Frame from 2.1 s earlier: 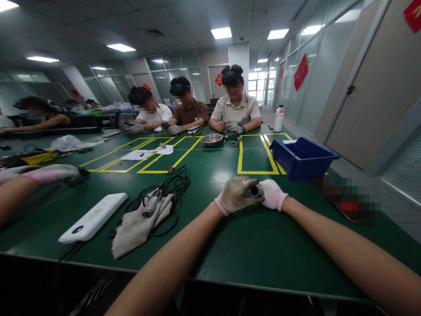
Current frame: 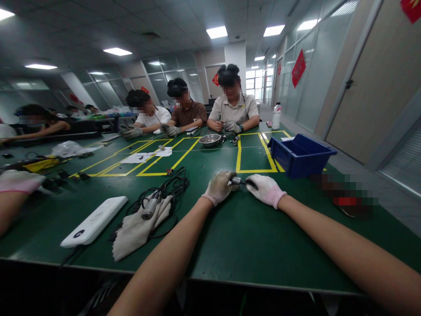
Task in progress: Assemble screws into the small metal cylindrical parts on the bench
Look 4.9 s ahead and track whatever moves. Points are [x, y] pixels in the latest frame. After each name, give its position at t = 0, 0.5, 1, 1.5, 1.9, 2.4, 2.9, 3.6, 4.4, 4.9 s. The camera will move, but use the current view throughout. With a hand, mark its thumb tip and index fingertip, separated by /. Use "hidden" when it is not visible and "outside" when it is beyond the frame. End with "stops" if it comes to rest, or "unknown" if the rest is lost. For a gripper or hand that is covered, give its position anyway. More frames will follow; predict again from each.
left hand: [238, 187]/[237, 176] [237, 183]/[237, 171] [238, 188]/[235, 179] [243, 190]/[240, 184] [246, 190]/[245, 183] [245, 189]/[243, 186] [246, 188]/[242, 185] [247, 185]/[247, 184] stops

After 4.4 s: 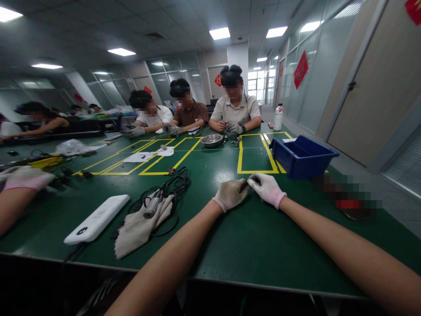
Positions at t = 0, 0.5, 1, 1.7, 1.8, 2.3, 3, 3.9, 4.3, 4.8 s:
small metal cylindrical part with black shaft: [244, 185] [245, 184] [245, 184] [245, 181] [246, 182] [261, 183] [253, 186] [248, 192] [249, 188] [248, 185]
left hand: [250, 187]/[246, 187] [250, 186]/[247, 185] [250, 184]/[245, 184] [248, 184]/[246, 177] [248, 185]/[244, 173] [245, 188]/[240, 183] [242, 178]/[243, 174] [250, 177]/[248, 176] stops
right hand: [250, 181]/[249, 181] [250, 180]/[249, 182] [250, 179]/[250, 182] [251, 179]/[251, 180] [253, 176]/[253, 178] [258, 171]/[258, 171] [251, 178]/[254, 180] [245, 185]/[244, 180] [242, 190]/[242, 183] [242, 189]/[248, 185]

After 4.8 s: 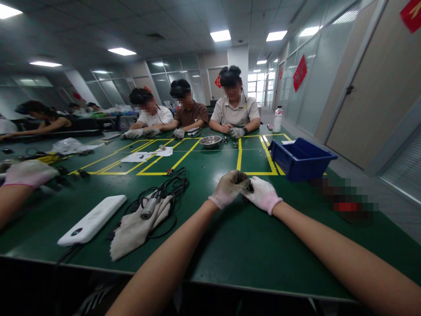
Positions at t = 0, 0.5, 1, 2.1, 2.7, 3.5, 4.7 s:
left hand: [248, 181]/[247, 180] [249, 182]/[249, 181] [251, 182]/[250, 182] [246, 183]/[245, 174] [247, 189]/[246, 186] [245, 193]/[247, 188] [245, 193]/[246, 189]
right hand: [241, 190]/[247, 187] [240, 190]/[247, 189] [241, 191]/[248, 188] [245, 186]/[247, 185] [247, 183]/[248, 175] [246, 183]/[248, 180] [248, 182]/[247, 167]

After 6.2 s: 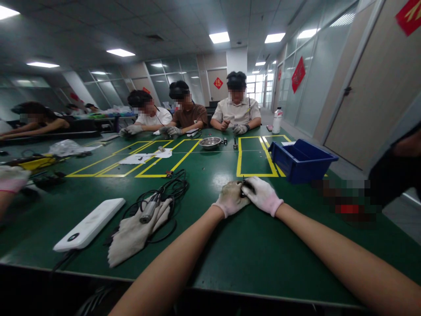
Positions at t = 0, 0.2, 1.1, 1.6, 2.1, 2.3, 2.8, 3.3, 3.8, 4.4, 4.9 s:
small metal cylindrical part with black shaft: [243, 187] [234, 184] [242, 186] [238, 186] [237, 184] [236, 182] [239, 188] stops
left hand: [250, 197]/[247, 191] [242, 188]/[236, 181] [249, 191]/[248, 184] [248, 188]/[245, 180] [245, 182]/[246, 186] [245, 182]/[246, 186] [247, 193]/[245, 187] [247, 194]/[241, 185] [241, 189]/[236, 186] [240, 189]/[237, 184] [241, 188]/[238, 181]
right hand: [245, 188]/[243, 184] [246, 186]/[244, 179] [289, 161]/[293, 158] [290, 162]/[293, 156] [289, 163]/[293, 156] [289, 164]/[292, 154] [249, 198]/[242, 185] [251, 197]/[247, 191] [254, 189]/[253, 183] stops

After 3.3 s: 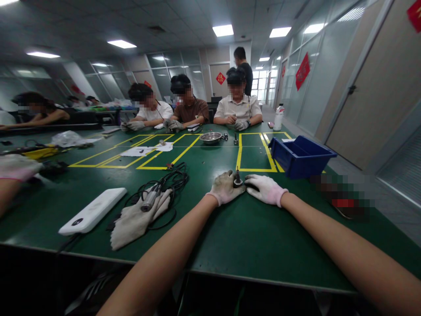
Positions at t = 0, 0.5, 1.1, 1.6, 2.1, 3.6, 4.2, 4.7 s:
small metal cylindrical part with black shaft: [237, 181] [236, 177] [238, 180] [239, 179] [239, 180] [240, 174] [241, 173] [244, 168]
left hand: [245, 187]/[240, 179] [240, 182]/[234, 179] [238, 182]/[236, 177] [239, 181]/[237, 174] [240, 183]/[239, 175] [241, 178]/[238, 163] [242, 179]/[239, 160] [244, 181]/[237, 158]
right hand: [249, 190]/[245, 184] [252, 183]/[251, 177] [251, 182]/[249, 177] [252, 181]/[250, 178] [253, 181]/[251, 178] [251, 183]/[253, 184] [252, 182]/[254, 181] [250, 178]/[250, 183]

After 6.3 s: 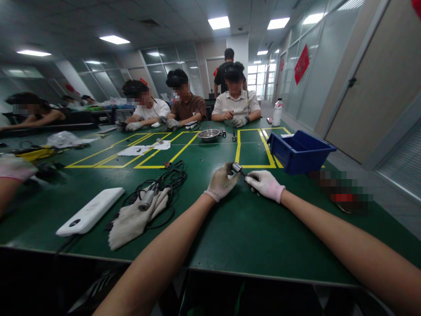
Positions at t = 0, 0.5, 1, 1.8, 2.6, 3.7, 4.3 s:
small metal cylindrical part with black shaft: [238, 169] [246, 173] [251, 179] [238, 175] [239, 176] [238, 181] [241, 181]
left hand: [240, 174]/[236, 164] [247, 178]/[246, 168] [254, 184]/[253, 168] [242, 179]/[239, 167] [242, 180]/[242, 168] [245, 187]/[246, 172] [244, 187]/[248, 176]

